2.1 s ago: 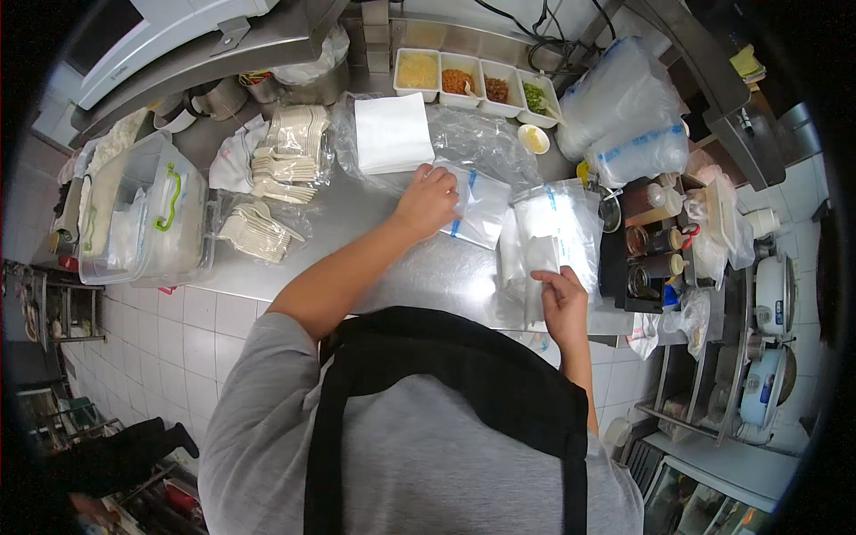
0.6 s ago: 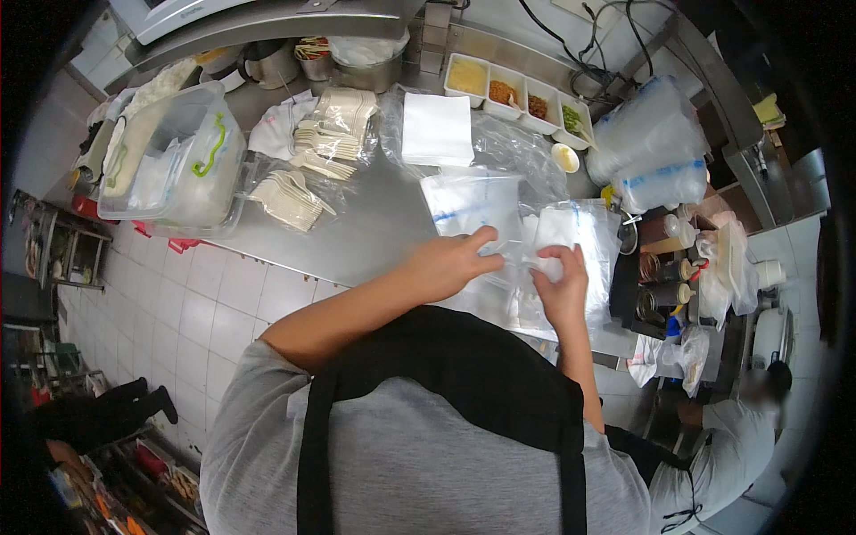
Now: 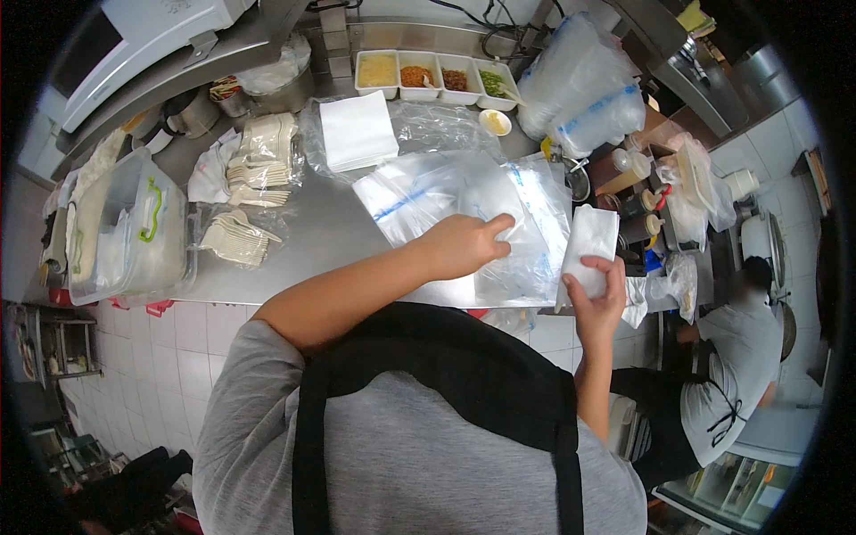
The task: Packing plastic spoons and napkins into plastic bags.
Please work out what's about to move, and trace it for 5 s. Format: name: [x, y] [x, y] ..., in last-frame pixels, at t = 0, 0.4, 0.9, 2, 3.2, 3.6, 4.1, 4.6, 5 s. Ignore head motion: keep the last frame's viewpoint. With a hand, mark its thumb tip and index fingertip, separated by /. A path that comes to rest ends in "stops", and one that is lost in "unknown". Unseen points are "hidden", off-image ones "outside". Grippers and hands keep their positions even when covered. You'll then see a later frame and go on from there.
white napkin bundle with cutlery: [588, 249] [527, 265] [515, 218] [434, 200] [416, 246] [403, 256] [401, 261] [388, 255] [374, 250]
clear plastic bag with blue print: [484, 211] [478, 203] [449, 207] [367, 228] [284, 245] [284, 260] [280, 271] [269, 271] [327, 254]
left hand: [486, 257]/[500, 253] [489, 248]/[528, 219] [491, 270]/[536, 246] [459, 292]/[480, 264] [339, 195]/[359, 188] [376, 220]/[386, 220] [383, 219]/[389, 217] [380, 214]/[383, 208] [370, 233]/[377, 228]
right hand: [564, 280]/[580, 265] [517, 299]/[512, 277] [502, 259]/[498, 234] [433, 225]/[440, 199] [438, 258]/[426, 252] [428, 274]/[420, 266] [428, 278]/[418, 271] [425, 265]/[409, 260] [409, 270]/[402, 251]

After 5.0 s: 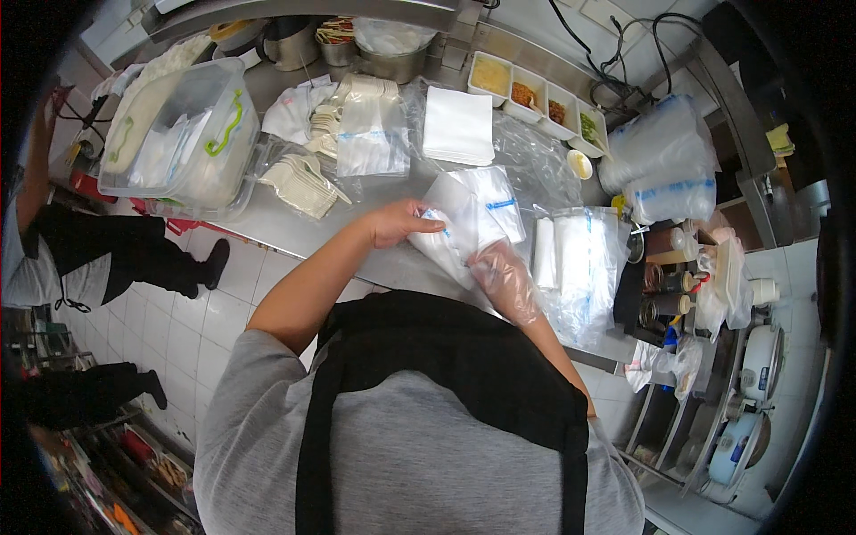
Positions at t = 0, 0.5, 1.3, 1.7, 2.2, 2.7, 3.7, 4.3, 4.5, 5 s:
white napkin bundle with cutlery: [441, 245] [492, 219] [587, 243] hidden hidden hidden hidden hidden hidden hidden
clear plastic bag with blue print: [475, 243] [555, 228] [595, 250] [569, 229] stops
white paper napkin: [457, 126] [457, 126] [457, 126] [457, 126] [458, 125] [457, 123] [457, 122] [413, 215] [400, 231] [407, 227]
left hand: [443, 227]/[448, 225] [493, 180]/[493, 179] [441, 154]/[436, 147] [310, 144]/[304, 121] [298, 133]/[287, 129] [299, 138]/[292, 138] [286, 159]/[277, 160] [298, 188]/[290, 181] [319, 210]/[313, 193] [360, 152]/[356, 129]
right hand: [469, 274]/[470, 255] [616, 318]/[655, 292] [577, 253]/[592, 239] [513, 185]/[513, 172] [470, 159]/[469, 150] [466, 154]/[467, 151] [464, 154]/[466, 152] [428, 250]/[429, 242] [383, 242]/[387, 231] [399, 218]/[403, 213]

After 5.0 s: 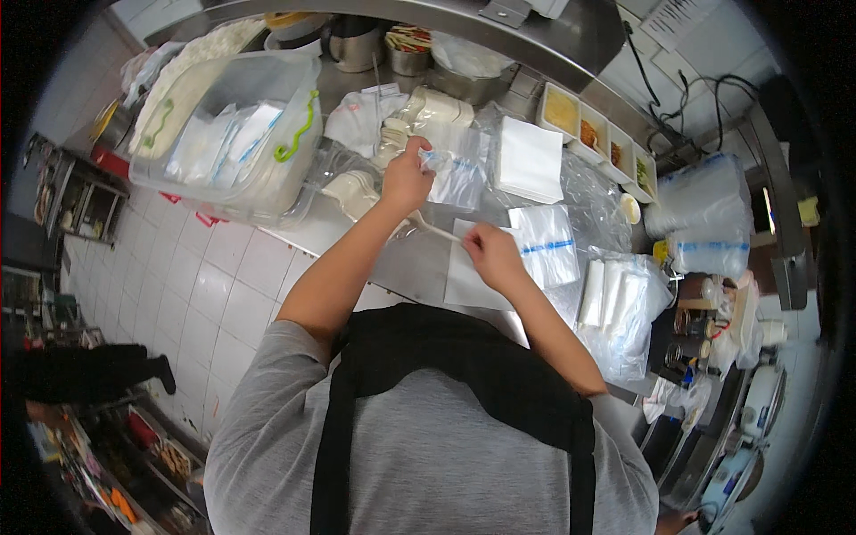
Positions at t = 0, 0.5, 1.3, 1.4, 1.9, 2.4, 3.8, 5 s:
clear plastic bag with blue print: [455, 169] [550, 138] [536, 151] stops
cream plastic fork: [436, 230] [542, 286] [559, 276] [557, 271] [529, 214] [511, 223] [461, 266] hidden
cream plastic spoon: hidden hidden hidden [438, 190] [530, 198] [512, 214] [463, 263] hidden
left hand: [431, 174]/[429, 149] [524, 142]/[539, 123] [437, 186]/[440, 178] [438, 183]/[441, 173] [504, 229]/[498, 233] [503, 271]/[496, 269] [434, 318]/[437, 309] [452, 239]/[457, 229]
right hand: [465, 247]/[469, 242] [549, 326]/[546, 316] [557, 299]/[561, 295] [556, 293]/[558, 289] [531, 224]/[521, 217] [513, 244]/[503, 239] [482, 281]/[479, 265] [489, 252]/[492, 242]

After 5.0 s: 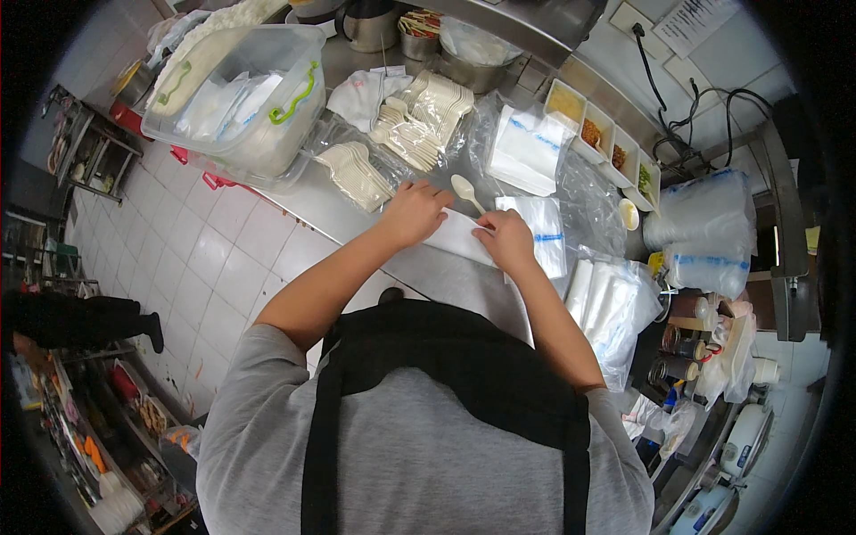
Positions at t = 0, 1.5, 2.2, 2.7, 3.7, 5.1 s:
clear plastic bag with blue print: [531, 139] [538, 144] [543, 146] [470, 163] [474, 202] [520, 251]
white paper napkin: [459, 235] [600, 308] [638, 242] [615, 247] [567, 248] [569, 263]
left hand: [437, 219]/[443, 210] [522, 137]/[524, 130] [525, 120]/[525, 117] [467, 189]/[470, 160] [488, 221]/[483, 215] [493, 257]/[510, 256]
right hand: [474, 237]/[478, 228] [583, 321]/[586, 299] [603, 261]/[596, 248] [589, 264]/[587, 252] [532, 258]/[536, 248] [542, 261]/[548, 263]

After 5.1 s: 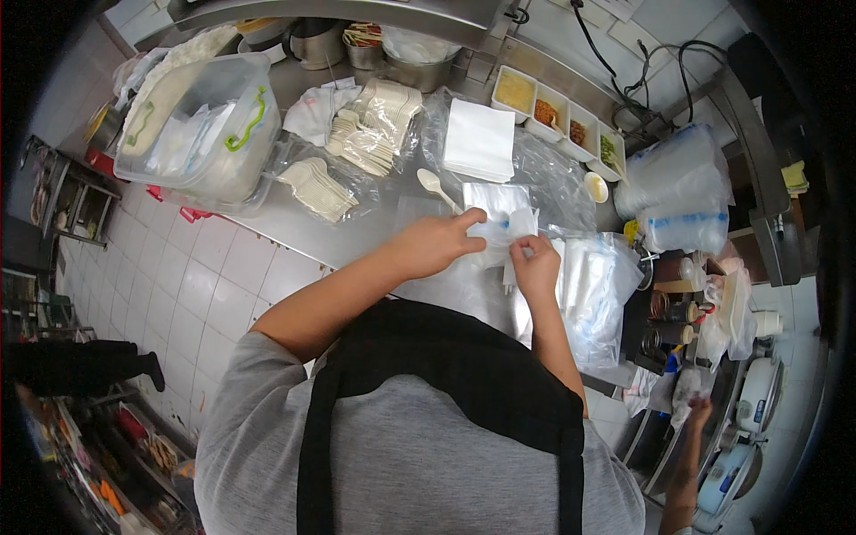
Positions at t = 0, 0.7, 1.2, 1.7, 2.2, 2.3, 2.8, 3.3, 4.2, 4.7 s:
clear plastic bag with blue print: [484, 238] [488, 220] [498, 230] [459, 247] [444, 244] [438, 241] [447, 253] [554, 251] [595, 288] [592, 279]
white paper napkin: [522, 238] [509, 232] [475, 227] [435, 254] [420, 248] [412, 243] [420, 248] [522, 229] [584, 270] hidden
left hand: [457, 248]/[474, 244] [502, 287]/[538, 264] [514, 324]/[552, 319] [429, 222]/[434, 215] [420, 211]/[429, 210] [417, 203]/[428, 205] [408, 205]/[421, 204] [527, 179]/[529, 178] [610, 229]/[611, 208] [347, 134]/[344, 126]
right hand: [511, 245]/[518, 246] [502, 280]/[503, 257] [476, 257]/[476, 221] [449, 286]/[440, 270] [448, 290]/[430, 273] [438, 285]/[419, 270] [443, 289]/[431, 252] [579, 340]/[590, 301] [566, 285]/[593, 262] [560, 244]/[567, 241]

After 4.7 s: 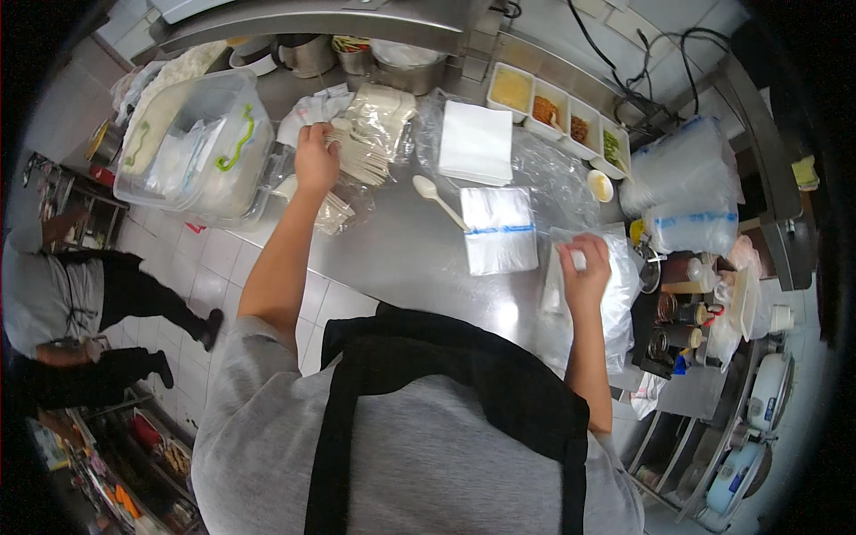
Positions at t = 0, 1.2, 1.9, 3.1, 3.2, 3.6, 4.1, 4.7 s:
cream plastic spoon: [439, 201] [439, 201] hidden [427, 170] [415, 183] [418, 220] [449, 209] [414, 232]
white paper napkin: [476, 142] [473, 139] [432, 164] [386, 243] [386, 243] [386, 243] [386, 243] [404, 252]
cream plastic fork: hidden hidden hidden [355, 216] [350, 223] [403, 208] [449, 206] [415, 232]
left hand: [340, 143]/[336, 136] [310, 206]/[305, 198] [304, 207]/[299, 199] [350, 205]/[357, 196] [350, 223]/[359, 214] [392, 282]/[406, 270] [413, 290]/[425, 273] [387, 291]/[392, 282]
right hand: [561, 248]/[568, 245] [479, 181]/[481, 166] [448, 206]/[450, 200] [424, 185]/[420, 184] [422, 197]/[414, 197] [425, 224]/[408, 224] [454, 226]/[440, 216] [428, 246]/[428, 231]

